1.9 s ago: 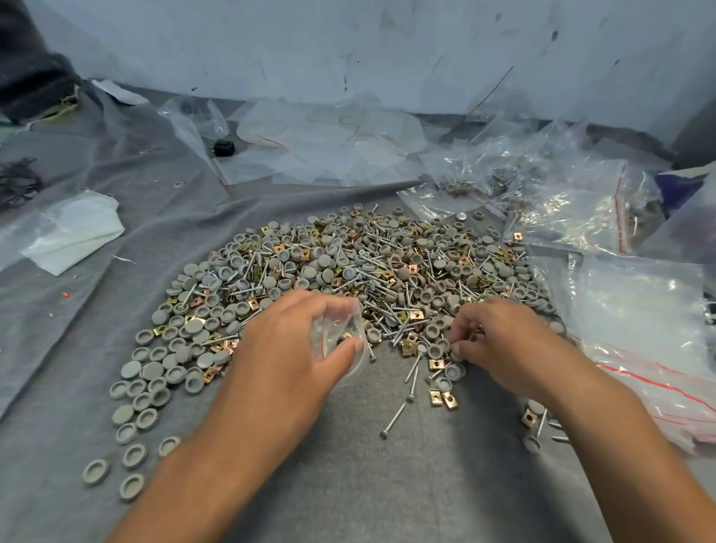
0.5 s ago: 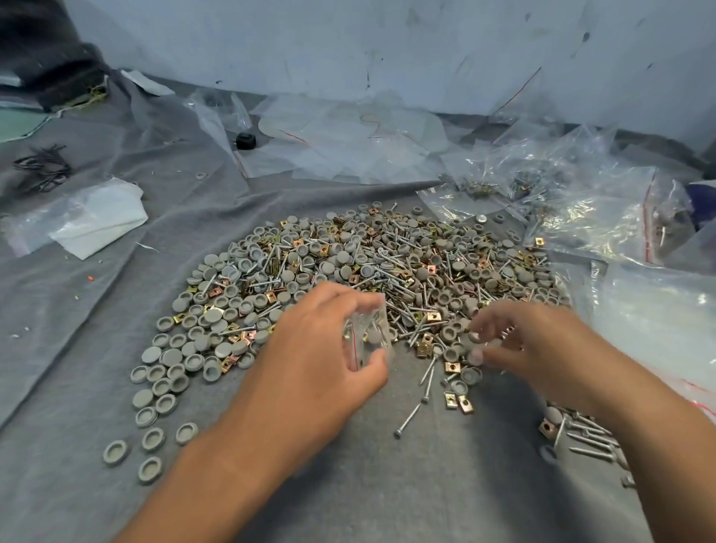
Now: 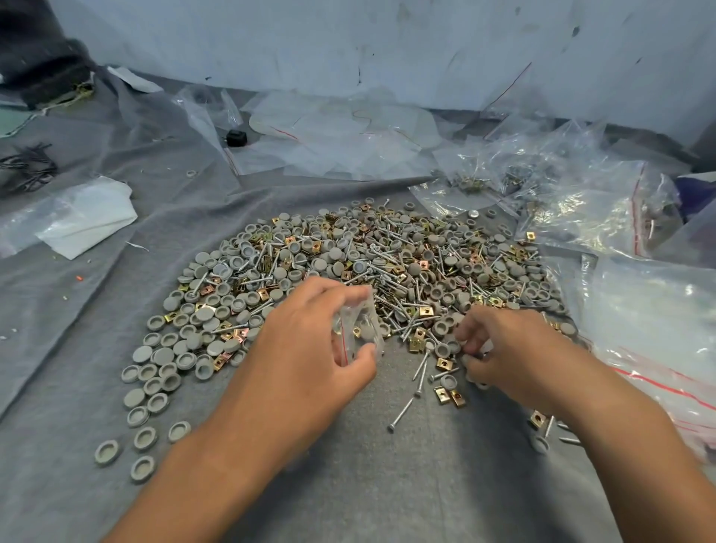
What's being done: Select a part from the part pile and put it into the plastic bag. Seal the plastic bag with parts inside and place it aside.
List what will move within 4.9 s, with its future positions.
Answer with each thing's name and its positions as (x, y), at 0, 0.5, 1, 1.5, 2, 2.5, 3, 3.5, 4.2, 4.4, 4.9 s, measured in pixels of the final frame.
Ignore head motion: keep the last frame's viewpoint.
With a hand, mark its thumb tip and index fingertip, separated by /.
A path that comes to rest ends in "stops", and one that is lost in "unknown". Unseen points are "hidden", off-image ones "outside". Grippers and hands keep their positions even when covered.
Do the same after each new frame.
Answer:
small clear zip bag: (358, 329) (365, 331) (356, 331) (354, 313) (356, 337) (363, 346) (395, 315) (390, 335) (398, 332) (403, 294) (601, 199)
grey plastic cap: (470, 349) (433, 296) (371, 326) hidden hidden hidden hidden hidden hidden hidden hidden
left hand: (385, 349)/(382, 283) (388, 351)/(389, 289) (387, 349)/(389, 294) (382, 325)/(385, 280) (378, 306)/(345, 250) (387, 307)/(342, 265) (376, 287)/(317, 260) (371, 307)/(335, 278) (380, 311)/(319, 284) (368, 287)/(319, 236) (340, 266)/(323, 224)
right hand: (461, 358)/(453, 339) (431, 302)/(427, 275) (375, 332)/(374, 311) (402, 291)/(399, 296) (403, 291)/(394, 295) (387, 297)/(375, 304) (435, 274)/(417, 277) (399, 294)/(396, 299) (398, 294)/(393, 300) (410, 252)/(403, 263) (626, 225)/(632, 225)

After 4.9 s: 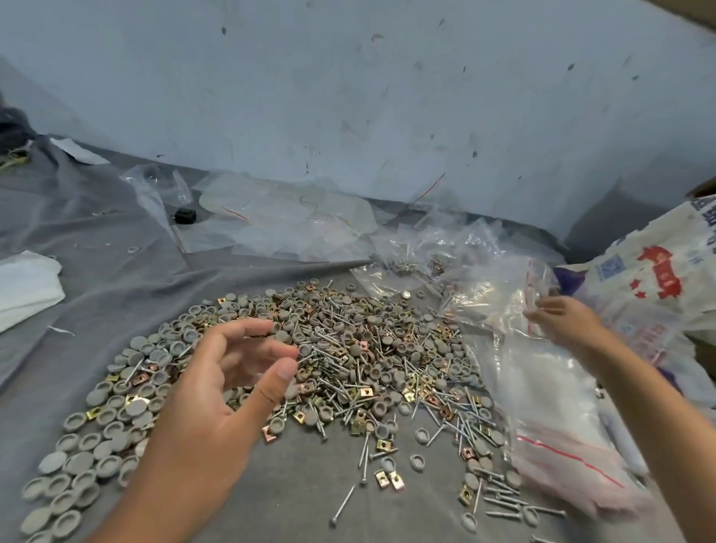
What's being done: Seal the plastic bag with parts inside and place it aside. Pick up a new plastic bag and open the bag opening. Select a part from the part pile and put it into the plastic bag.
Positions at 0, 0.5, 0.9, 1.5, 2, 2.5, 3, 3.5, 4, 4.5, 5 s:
small clear zip bag: (498, 293) (477, 311) stops
clear zip bag with red strip: (550, 409) (522, 336) (326, 440) (314, 413) (345, 405) (319, 382) (288, 382) (280, 354) (286, 380) (303, 393) (279, 377)
silver screw: (366, 468) (366, 468) (366, 468) (366, 468) (366, 468) (366, 468) (365, 467) (347, 453) (335, 468) (337, 424) hidden
left hand: (291, 371)/(275, 328) (311, 381)/(306, 356) (358, 418)/(327, 399) (315, 386)/(314, 393) (339, 430)/(337, 404) (274, 362)/(277, 364) (244, 369)/(266, 348) (273, 375)/(257, 328) (288, 433)/(289, 367) (316, 443)/(316, 377) (291, 416)/(279, 345)
right hand: (520, 310)/(525, 309) (533, 354)/(511, 349) (328, 383)/(316, 369) (319, 430)/(315, 398) (339, 411)/(335, 400) (331, 415)/(351, 405) (352, 446)/(384, 463) (349, 452)/(359, 455) (343, 457)/(352, 462) (326, 429)/(322, 429) (331, 408)/(334, 402)

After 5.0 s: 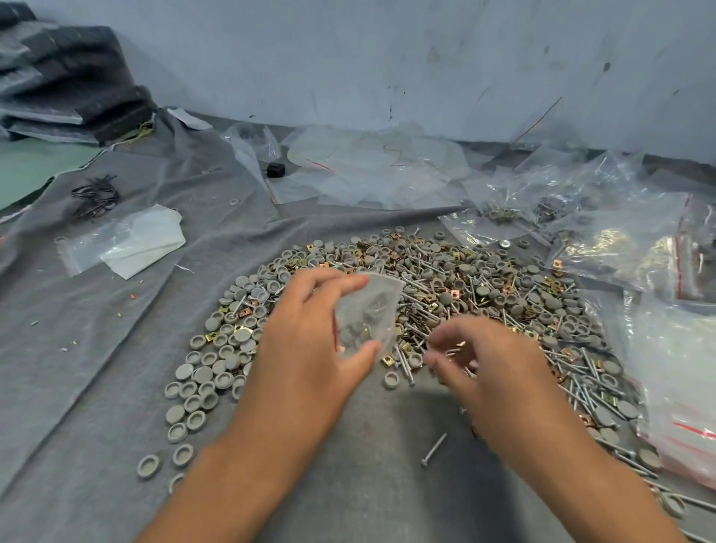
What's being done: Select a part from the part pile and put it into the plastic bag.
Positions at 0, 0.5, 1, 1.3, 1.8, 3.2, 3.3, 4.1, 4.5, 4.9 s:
clear zip bag with red strip: (367, 313) (365, 318) (381, 330) (383, 330) (379, 327) (385, 330) stops
silver screw: hidden (413, 363) (392, 336) hidden hidden hidden hidden hidden hidden hidden
long silver screw: (434, 450) (434, 450) (434, 450) (434, 450) (434, 450) (396, 343) hidden hidden hidden hidden
left hand: (379, 352)/(367, 279) (376, 359)/(368, 286) (392, 372)/(389, 297) (397, 372)/(391, 298) (391, 376)/(383, 299) (405, 379)/(399, 305) (401, 376)/(394, 305) (396, 381)/(393, 304) stops
right hand: (421, 349)/(425, 343) (405, 358)/(403, 350) (410, 346)/(396, 330) (407, 346)/(411, 323) (442, 426)/(440, 405) (404, 355)/(395, 342) (410, 350)/(403, 336) (475, 415)/(478, 413) (465, 380)/(455, 370) (433, 373)/(443, 367)

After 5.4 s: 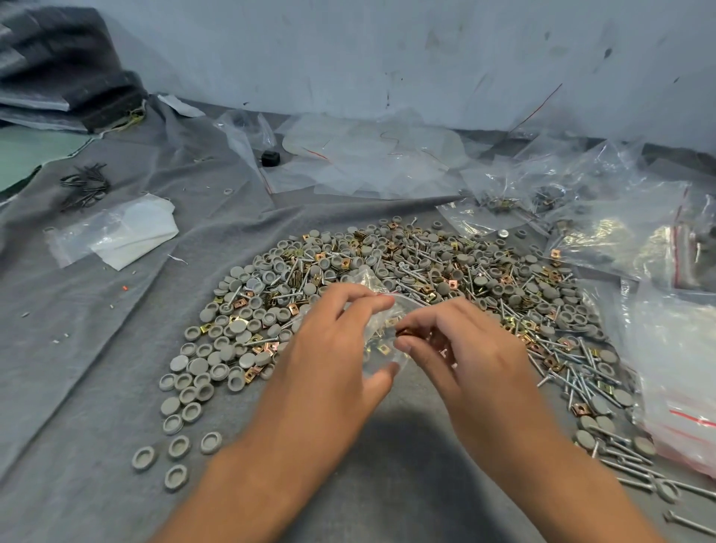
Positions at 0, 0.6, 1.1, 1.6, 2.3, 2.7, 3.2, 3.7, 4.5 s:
square brass clip nut: (474, 409) (474, 409) (474, 409) (472, 418) (402, 326) hidden hidden hidden hidden
square copper clip nut: hidden hidden (477, 389) (477, 389) (477, 389) (477, 389) (480, 375) (469, 329) (444, 306)
right hand: (400, 341)/(400, 330) (375, 345)/(402, 343) (453, 330)/(463, 342) (464, 421)/(472, 409) (404, 333)/(402, 316) (463, 312)/(465, 303) (474, 375)/(468, 366) (463, 324)/(453, 318) (447, 304)/(429, 300)

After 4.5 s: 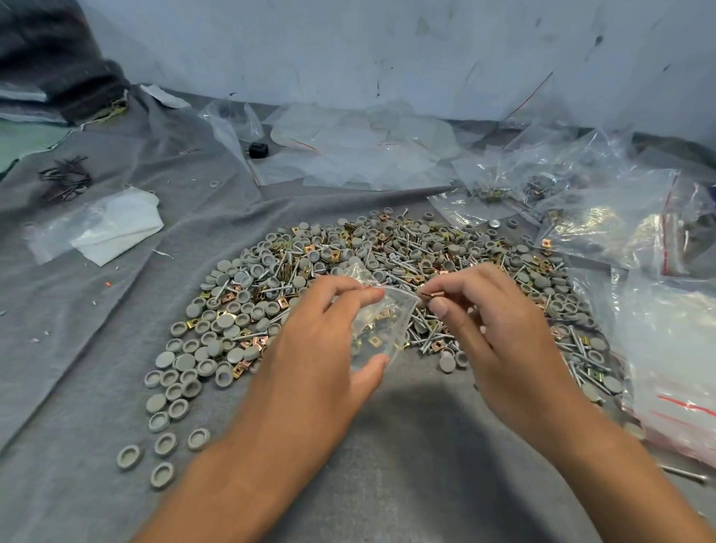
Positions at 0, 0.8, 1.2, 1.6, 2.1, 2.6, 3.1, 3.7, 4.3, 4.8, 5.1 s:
clear zip bag with red strip: (380, 319) (324, 256) (257, 235) (278, 246) (371, 309) (381, 320) (376, 327) (353, 290) (335, 277) (347, 291) (354, 296)
grey plastic cap: (447, 363) (447, 363) (447, 363) (447, 363) (455, 363) (445, 359) (396, 324) hidden hidden hidden hidden
left hand: (389, 367)/(386, 293) (337, 278)/(320, 218) (216, 232)/(243, 215) (216, 232)/(236, 206) (367, 319)/(380, 277) (393, 351)/(400, 287) (390, 357)/(394, 288) (352, 316)/(350, 253) (321, 294)/(332, 242) (340, 313)/(346, 253) (347, 324)/(354, 262)
right hand: (437, 293)/(418, 289) (453, 296)/(448, 296) (458, 328)/(457, 298) (457, 322)/(461, 322) (454, 364)/(457, 359) (436, 361)/(427, 350) (399, 329)/(394, 312) (370, 368)/(377, 349) (360, 363)/(346, 353) (374, 343)/(365, 338) (365, 366)/(357, 357)

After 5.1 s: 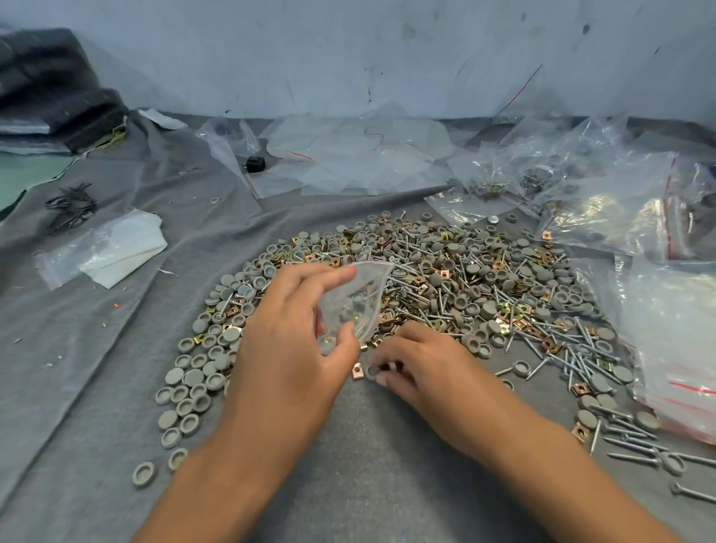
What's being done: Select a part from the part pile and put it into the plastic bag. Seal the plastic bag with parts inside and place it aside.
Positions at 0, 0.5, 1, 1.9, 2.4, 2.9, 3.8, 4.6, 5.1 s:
clear zip bag with red strip: (354, 302) (365, 318) (372, 315) (368, 314) (372, 317) (372, 327) (429, 377) (422, 335) (412, 328)
grey plastic cap: (375, 371) (386, 308) hidden hidden hidden hidden hidden hidden hidden
grey plastic cap: hidden hidden hidden (487, 331) (442, 305) (381, 318) hidden hidden hidden
left hand: (349, 330)/(351, 268) (370, 349)/(374, 285) (367, 352)/(372, 289) (366, 351)/(371, 285) (370, 353)/(374, 287) (380, 350)/(384, 291) (427, 335)/(390, 290) (388, 315)/(370, 289) (373, 289)/(364, 271)
right hand: (371, 371)/(362, 362) (386, 315)/(389, 289) (466, 369)/(474, 353) (484, 335)/(486, 326) (451, 310)/(450, 308) (384, 317)/(396, 304) (462, 296)/(449, 290) (487, 285)/(466, 272) (476, 293)/(459, 287)

